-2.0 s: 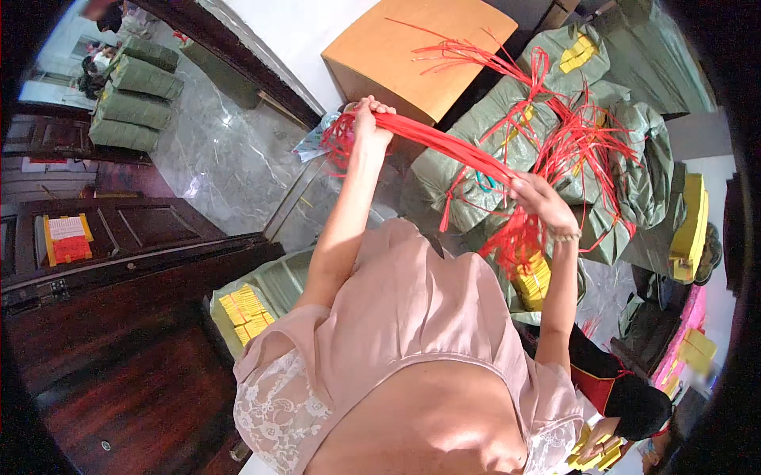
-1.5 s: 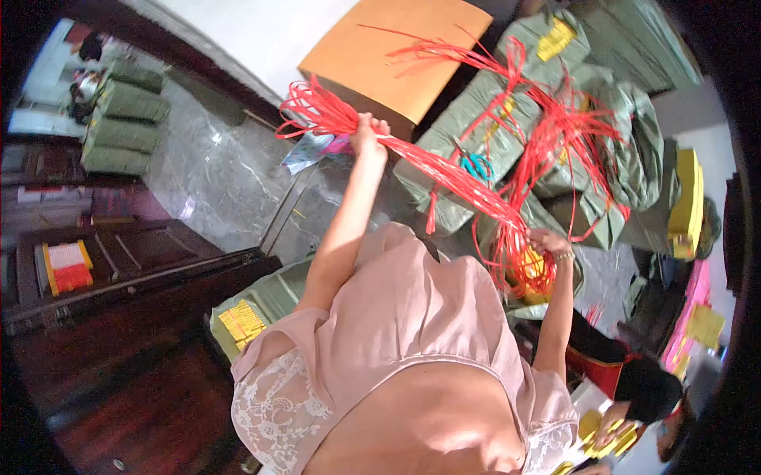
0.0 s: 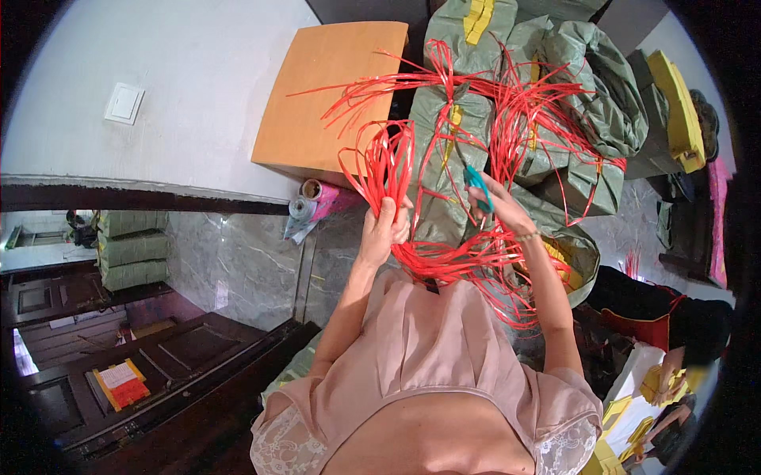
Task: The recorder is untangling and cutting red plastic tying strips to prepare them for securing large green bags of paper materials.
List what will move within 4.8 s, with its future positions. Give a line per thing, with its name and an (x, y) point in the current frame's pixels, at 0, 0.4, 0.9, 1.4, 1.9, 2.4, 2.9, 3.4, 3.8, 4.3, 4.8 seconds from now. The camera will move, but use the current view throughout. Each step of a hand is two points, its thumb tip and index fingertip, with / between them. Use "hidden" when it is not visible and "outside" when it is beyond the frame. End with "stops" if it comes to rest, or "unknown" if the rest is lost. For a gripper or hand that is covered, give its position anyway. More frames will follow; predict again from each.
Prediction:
teal-handled scissors: (474, 182) (498, 197) (485, 206) (491, 206) (495, 207) (506, 203) (511, 212) (481, 207) (491, 208) (480, 213) (482, 214)
left hand: (385, 198)/(408, 206) (409, 217)/(416, 220) (412, 229)/(413, 222) (416, 230)/(418, 223) (417, 226)/(417, 227) (418, 219)/(419, 222) (411, 219)/(411, 221) (420, 223)/(418, 219) (417, 215)/(418, 209) stops
right hand: (477, 190)/(469, 191) (541, 196)/(482, 221) (514, 182)/(470, 224) (522, 194)/(471, 213) (515, 194)/(483, 220) (533, 186)/(486, 210) (543, 188)/(492, 218) (499, 181)/(467, 219) (516, 185)/(475, 224) (497, 197)/(467, 232) (498, 193)/(467, 233)

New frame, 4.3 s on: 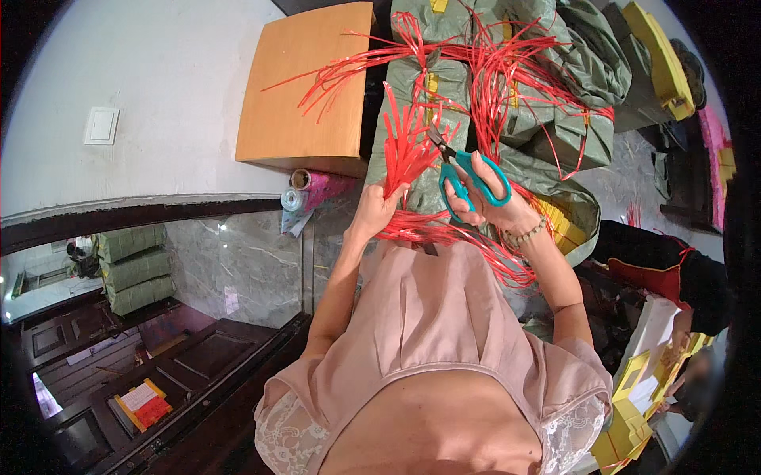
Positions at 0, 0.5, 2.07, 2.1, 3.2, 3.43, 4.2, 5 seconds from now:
teal-handled scissors: (458, 165) (459, 168) (460, 175) (460, 174) (477, 166) (460, 193) (456, 195) (451, 188)
right hand: (479, 152)/(454, 194) (479, 149)/(454, 194) (477, 156)/(453, 198) (477, 156)/(453, 199) (489, 157)/(468, 188) (477, 181)/(453, 215) (467, 189)/(456, 219) (462, 187)/(451, 210)

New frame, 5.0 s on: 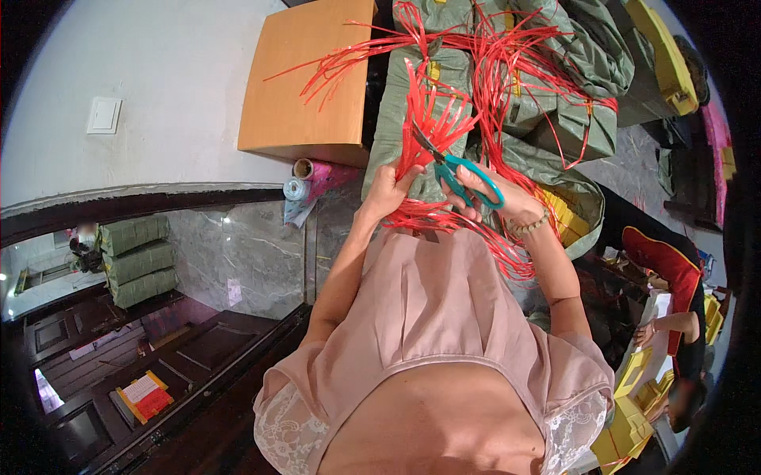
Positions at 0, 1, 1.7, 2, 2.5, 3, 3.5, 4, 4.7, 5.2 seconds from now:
looped bundle of red plastic strips: (423, 216) (428, 217) (427, 217) (427, 216) (418, 226) (405, 232) (383, 203) (378, 183) (391, 163) (314, 110)
teal-handled scissors: (451, 167) (454, 149) (446, 157) (437, 149) (443, 143) (412, 137) (421, 139) stops
left hand: (419, 166)/(421, 164) (418, 172)/(419, 173) (404, 159)/(404, 154) (404, 162)/(404, 156) (326, 193)/(336, 194) (302, 213)/(317, 211) (232, 172)/(249, 178) (180, 254)/(187, 252) (241, 241)/(245, 246) (239, 195)/(230, 203)
right hand: (462, 167)/(452, 192) (469, 137)/(454, 174) (454, 143)/(448, 185) (445, 134)/(439, 173) (441, 153)/(452, 144) (410, 154)/(410, 134) (413, 228)/(420, 227) (528, 164)/(538, 163) (592, 101)/(594, 99) (371, 45)/(375, 34)

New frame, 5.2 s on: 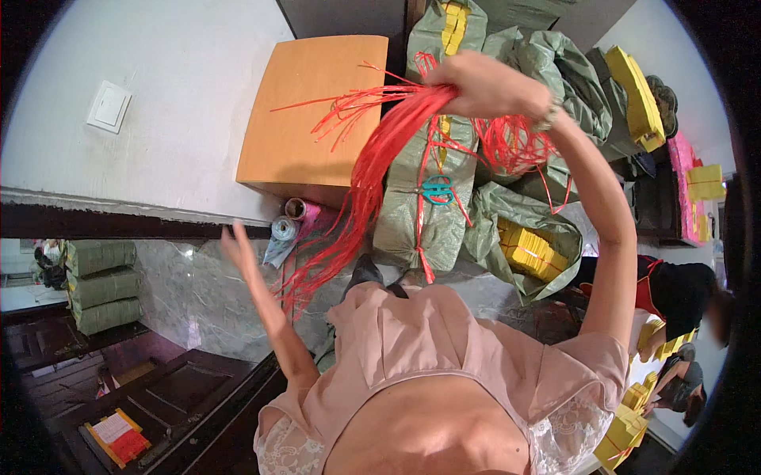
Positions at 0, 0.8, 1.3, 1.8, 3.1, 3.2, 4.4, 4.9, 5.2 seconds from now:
looped bundle of red plastic strips: (378, 154) (371, 137) (291, 47) (238, 22) (295, 104) (295, 101) (293, 118) stops
loose bundle of cut red plastic strips: (410, 93) (410, 93) (410, 93) (410, 93) (410, 93) (410, 93) (451, 93) (459, 29) (427, 29)
left hand: (243, 231)/(229, 239) (344, 163)/(342, 173) (245, 152)/(250, 164) (220, 108)/(229, 117) (306, 103)/(288, 105) (305, 104)/(282, 101) (422, 106)/(427, 110) (423, 36)/(422, 34) (362, 63)/(366, 57)
right hand: (446, 103)/(449, 93) (450, 99)/(396, 100) outside outside (411, 202)/(408, 202) (410, 202)/(407, 203) (438, 261)/(436, 260) (441, 222)/(437, 221) (468, 129)/(436, 127)

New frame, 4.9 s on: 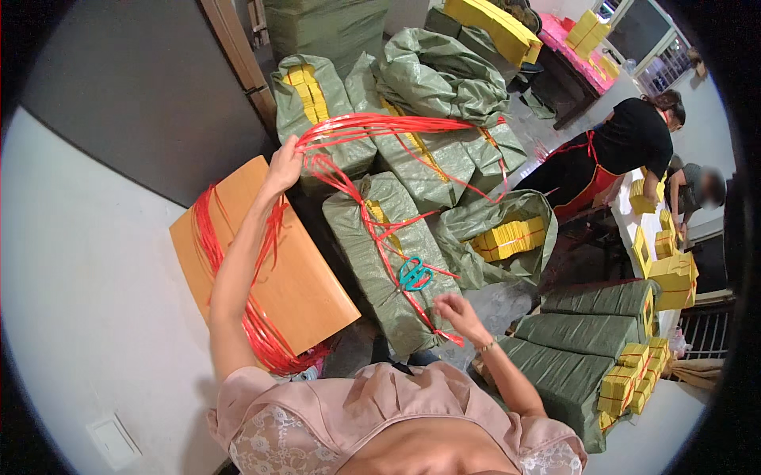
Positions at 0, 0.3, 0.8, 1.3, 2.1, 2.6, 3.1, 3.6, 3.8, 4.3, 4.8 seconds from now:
loose bundle of cut red plastic strips: (339, 127) (352, 228) (397, 302) (406, 328) (190, 333) (172, 283) (212, 284) (193, 323) (209, 340) (140, 269) (107, 304)
left hand: (300, 147)/(297, 143) (289, 263)/(285, 249) (291, 445)/(291, 443) (330, 461)/(334, 464) (318, 445)/(322, 448) (298, 409)/(303, 412) (288, 412)/(294, 416) (218, 446)/(227, 445) (222, 457)/(228, 454) (175, 348)/(187, 358) (119, 301)/(126, 303)
right hand: (440, 304)/(436, 304) (420, 233)/(386, 246) (443, 157)/(451, 164) (445, 116)/(447, 117) (79, 134)/(81, 141) (102, 134)/(110, 138) (254, 182)/(263, 158) (300, 254)/(307, 269) (258, 227)/(249, 252) (172, 135)/(182, 149) (304, 236)/(308, 241)

